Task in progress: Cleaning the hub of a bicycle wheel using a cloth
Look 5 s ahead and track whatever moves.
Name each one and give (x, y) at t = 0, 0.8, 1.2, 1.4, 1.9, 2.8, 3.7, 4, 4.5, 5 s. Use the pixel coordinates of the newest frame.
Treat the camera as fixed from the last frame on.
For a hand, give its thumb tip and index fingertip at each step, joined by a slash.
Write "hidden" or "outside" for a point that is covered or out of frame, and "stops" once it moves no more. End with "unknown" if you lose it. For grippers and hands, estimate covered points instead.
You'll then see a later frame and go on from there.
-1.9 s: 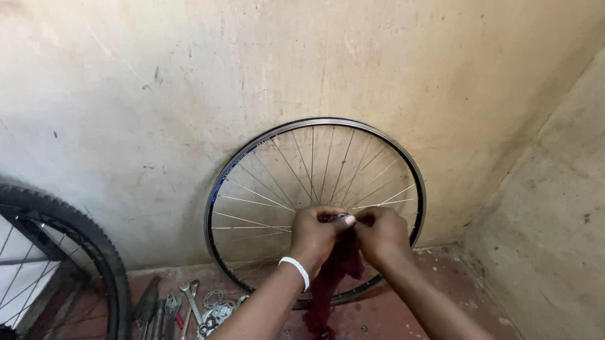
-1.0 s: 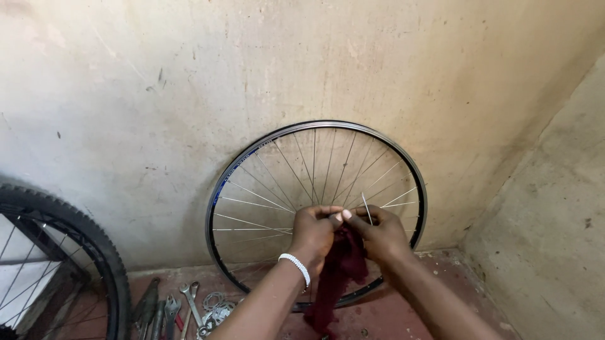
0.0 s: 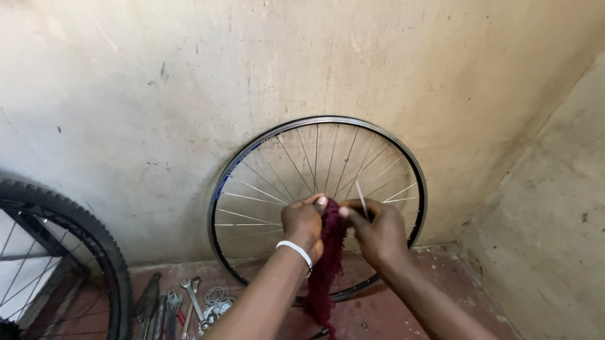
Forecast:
maroon cloth: (326, 260) (340, 278) (336, 274) (333, 272) (330, 260) (331, 256) (342, 261) (337, 260) stops
small black-handled screwdriver: (366, 212) (371, 211) (371, 210) (355, 213) (350, 219) (375, 206) (373, 215) (381, 209) (375, 205) (362, 212)
left hand: (324, 204)/(325, 194) (335, 204)/(338, 199) (337, 205)/(340, 200) (326, 203)/(329, 198) (319, 194)/(321, 190) (325, 192)/(327, 187) (342, 204)/(344, 197) (339, 198)/(341, 194) (332, 196)/(332, 193) (338, 200)/(336, 192)
right hand: (341, 210)/(341, 207) (350, 202)/(349, 220) (350, 200)/(357, 207) (332, 205)/(339, 214) (337, 227)/(338, 233) (346, 205)/(345, 206) (349, 216)/(356, 212) (353, 211)/(361, 208) (359, 207)/(351, 202) (351, 214)/(345, 211)

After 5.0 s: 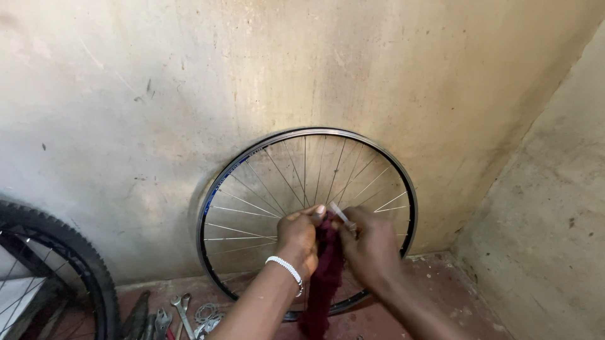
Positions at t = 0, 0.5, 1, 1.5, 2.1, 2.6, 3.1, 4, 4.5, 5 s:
maroon cloth: (324, 274) (323, 268) (327, 270) (327, 271) (323, 268) (322, 270) (323, 272) (320, 277) (319, 281) (320, 290)
small black-handled screwdriver: (350, 224) (380, 224) (372, 214) (368, 215) (341, 219) (336, 222) (336, 222) (335, 232) (334, 234) (334, 239)
left hand: (328, 211)/(325, 203) (332, 215)/(329, 204) (324, 211)/(320, 205) (326, 211)/(322, 209) (324, 209)/(320, 203) (322, 209)/(317, 205) (323, 211)/(316, 207) (323, 212)/(325, 213) (324, 207)/(330, 213) (327, 218)/(333, 219)
right hand: (340, 226)/(334, 223) (373, 227)/(355, 214) (335, 228)/(339, 216) (333, 227)/(340, 221) (336, 212)/(339, 241) (334, 217)/(335, 246) (335, 218)/(336, 245) (328, 232)/(328, 240) (327, 236)/(328, 252) (331, 246)/(331, 259)

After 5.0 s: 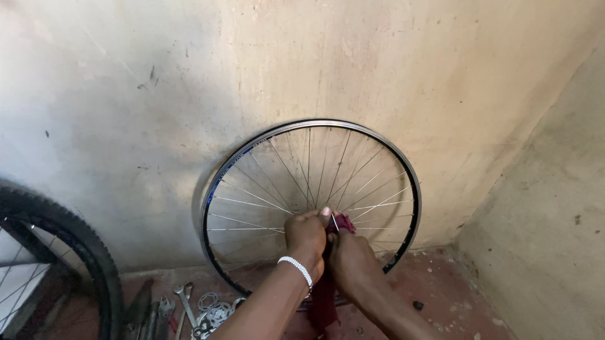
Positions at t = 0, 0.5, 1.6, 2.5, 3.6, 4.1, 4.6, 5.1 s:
maroon cloth: (322, 281) (322, 283) (331, 281) (331, 261) (336, 265) (343, 271) (334, 274) (345, 274)
small black-handled screwdriver: (337, 231) (338, 232) (344, 224) (387, 207) (372, 202) (367, 205) stops
small dark metal hub ring: (329, 215) (328, 217) (337, 212) (324, 203) (324, 196) (332, 207) (335, 208) (337, 214)
left hand: (331, 210)/(337, 212) (332, 211)/(337, 212) (340, 207)/(347, 208) (326, 196)/(333, 199) (325, 193)/(328, 190) (332, 204)/(337, 202) (336, 203)/(336, 204) (337, 218)/(340, 215)
right hand: (334, 238)/(334, 251) (338, 250)/(337, 247) (333, 228)/(334, 252) (366, 212)/(370, 213) (346, 204)/(344, 201) (344, 207)/(339, 203) (343, 206)/(341, 207) (345, 211)/(344, 211)

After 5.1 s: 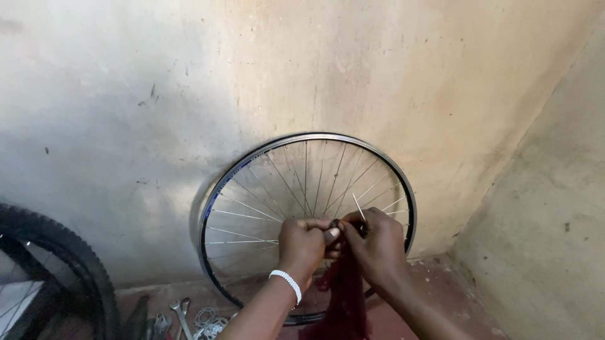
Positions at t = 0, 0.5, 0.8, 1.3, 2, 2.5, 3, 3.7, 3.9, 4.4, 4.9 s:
maroon cloth: (344, 285) (335, 293) (331, 291) (339, 285) (334, 281) (334, 289) (338, 283) (330, 285) (333, 281) (329, 282) (332, 288)
small black-handled screwdriver: (364, 219) (364, 220) (378, 226) (362, 218) (366, 217) (378, 224) (370, 218) (361, 218) (357, 223) (361, 218) (363, 219)
small dark metal hub ring: (336, 226) (332, 227) (341, 225) (335, 230) (335, 228) (342, 222) (337, 224) (333, 216) (329, 213) (332, 221) (333, 221)
left hand: (335, 229)/(338, 226) (331, 233)/(337, 227) (340, 227)/(341, 230) (335, 229)/(336, 224) (335, 227)/(334, 224) (341, 225)/(334, 217) (334, 226)/(337, 222) (332, 217)/(332, 216) (329, 216)/(328, 211) (331, 222)/(333, 218) (332, 223)/(333, 219)
right hand: (343, 222)/(342, 222) (338, 224)/(338, 223) (344, 225)/(350, 230) (341, 225)/(339, 225) (342, 224)/(342, 224) (346, 224)/(349, 226) (342, 226)/(345, 225) (339, 217)/(342, 219) (332, 226)/(332, 215) (340, 221)/(341, 225) (340, 224)/(340, 224)

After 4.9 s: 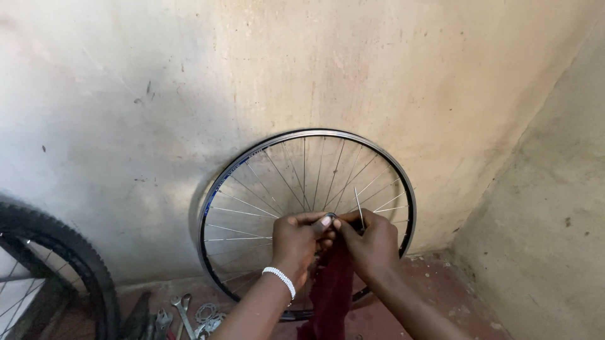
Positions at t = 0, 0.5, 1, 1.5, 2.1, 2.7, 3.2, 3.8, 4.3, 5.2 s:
maroon cloth: (331, 285) (334, 288) (334, 293) (330, 293) (336, 297) (340, 283) (332, 289) (335, 291) (333, 295) (327, 286)
small black-handled screwdriver: (361, 216) (353, 221) (350, 222) (373, 224) (355, 221) (361, 214) (364, 215) (368, 213) (359, 213) (373, 221)
small dark metal hub ring: (331, 218) (331, 223) (330, 229) (340, 225) (337, 231) (338, 226) (333, 222) (335, 220) (336, 232) (337, 226)
left hand: (330, 220)/(331, 216) (331, 221)/(331, 221) (326, 225)/(332, 227) (338, 219)/(336, 216) (335, 231)/(337, 228) (335, 228)/(341, 223) (335, 228)/(331, 218) (335, 223)/(332, 212) (333, 231)/(333, 222) (335, 222)/(335, 216)

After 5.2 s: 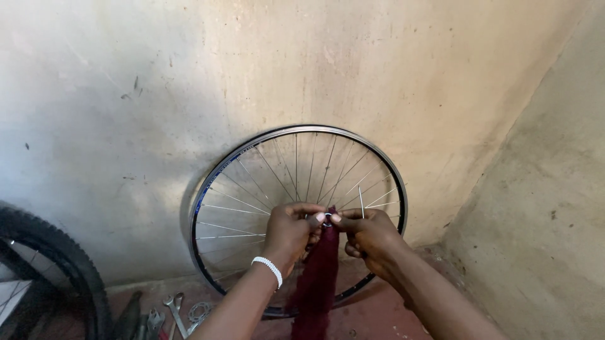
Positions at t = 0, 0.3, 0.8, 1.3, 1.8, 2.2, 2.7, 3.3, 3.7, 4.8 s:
maroon cloth: (318, 279) (322, 278) (310, 278) (305, 274) (307, 277) (309, 267) (302, 279) (303, 268) stops
small black-handled screwdriver: (363, 213) (365, 211) (362, 208) (363, 203) (369, 209) (366, 208) (359, 209) (335, 217) (332, 221) (327, 220)
small dark metal hub ring: (328, 219) (330, 212) (326, 211) (331, 213) (337, 217) (330, 210) (328, 216) (314, 204) stops
left hand: (325, 216)/(326, 209) (331, 212)/(332, 213) (326, 210)/(329, 207) (332, 210)/(338, 209) (339, 219)/(338, 216) (328, 210)/(331, 211) (333, 211)/(331, 214) (317, 207)/(320, 208) (318, 207)/(320, 206) (316, 202)/(326, 204)
right hand: (329, 217)/(333, 217) (334, 209)/(344, 216) (329, 210)/(337, 222) (337, 210)/(341, 217) (342, 212)/(347, 217) (337, 206)/(343, 212) (340, 216)/(339, 218) (332, 217)/(328, 226) (328, 222)/(325, 224) (322, 213)/(323, 238)

